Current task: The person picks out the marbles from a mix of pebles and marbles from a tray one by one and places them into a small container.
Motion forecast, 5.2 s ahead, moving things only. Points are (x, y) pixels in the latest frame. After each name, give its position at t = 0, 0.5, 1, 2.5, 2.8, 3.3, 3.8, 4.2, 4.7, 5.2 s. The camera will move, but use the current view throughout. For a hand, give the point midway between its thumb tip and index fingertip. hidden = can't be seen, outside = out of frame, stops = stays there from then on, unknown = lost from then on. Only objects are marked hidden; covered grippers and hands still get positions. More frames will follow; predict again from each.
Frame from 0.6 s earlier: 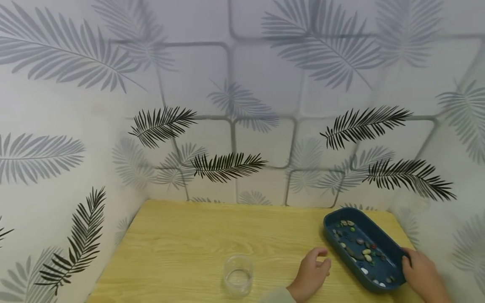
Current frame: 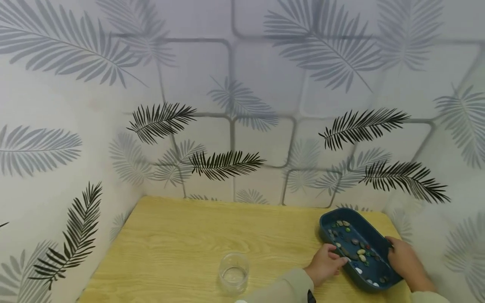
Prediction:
dark blue plastic tray: (358, 249) (360, 248) (355, 251) (339, 268) (337, 273) (336, 282) (335, 294) (331, 301) outside (325, 301)
right hand: (379, 236) (377, 235) (374, 235) (350, 240) (347, 243) (342, 248) (333, 254) (327, 259) (325, 261) (318, 256)

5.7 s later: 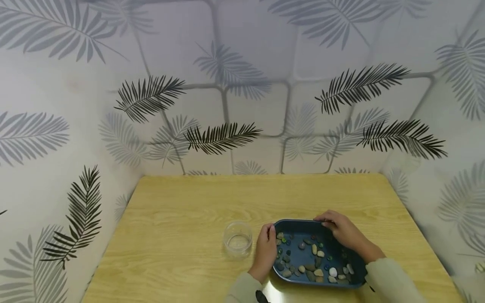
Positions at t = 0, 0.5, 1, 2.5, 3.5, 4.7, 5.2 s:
left hand: (273, 219) (273, 219) (273, 220) (274, 220) (289, 233) (284, 250) (282, 247)
right hand: (314, 216) (317, 214) (338, 218) (346, 233) stops

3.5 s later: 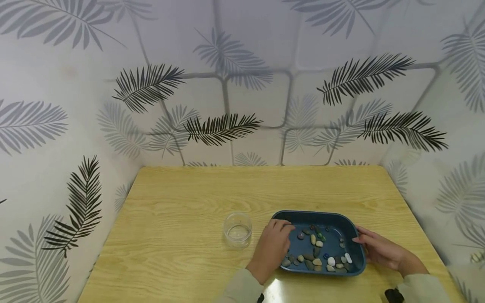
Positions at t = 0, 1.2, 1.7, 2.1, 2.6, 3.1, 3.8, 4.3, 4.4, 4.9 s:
green glass marble: hidden hidden hidden hidden (292, 233) (269, 220) (236, 224) stops
left hand: (288, 225) (283, 241) (281, 239) (284, 235) (292, 227) (270, 215) (239, 220) (240, 220) (241, 220) (252, 220)

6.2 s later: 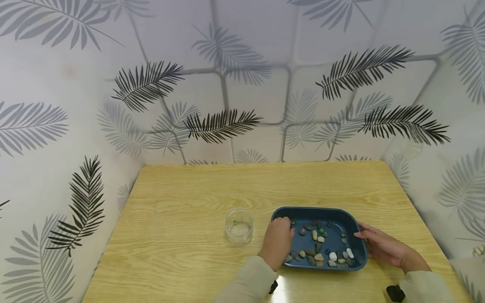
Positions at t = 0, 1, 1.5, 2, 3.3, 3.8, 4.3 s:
green glass marble: hidden hidden hidden hidden (282, 215) (247, 211) (242, 215)
left hand: (290, 223) (290, 220) (292, 221) (292, 220) (281, 211) (250, 207) (245, 212)

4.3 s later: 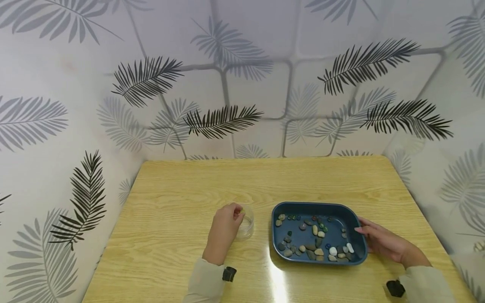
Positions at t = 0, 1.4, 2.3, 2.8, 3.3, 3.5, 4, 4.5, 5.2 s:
left hand: (245, 208) (261, 211) (289, 217) (291, 217) (292, 216) (292, 214) (292, 214) (295, 215) (293, 209)

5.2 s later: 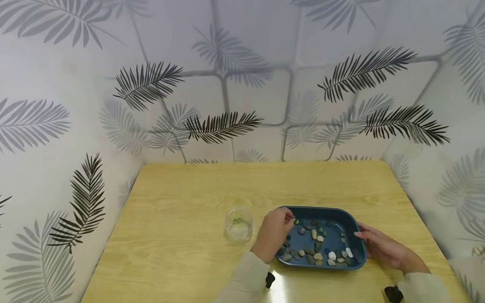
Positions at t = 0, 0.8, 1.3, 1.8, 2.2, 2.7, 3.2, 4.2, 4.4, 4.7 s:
dark glass marble: (293, 219) (252, 221) (234, 220) (231, 220) (229, 220) (231, 219) (231, 221) (231, 226) stops
left hand: (292, 214) (254, 216) (237, 216) (235, 215) (233, 215) (235, 215) (252, 215) (288, 218) (291, 219) (293, 218)

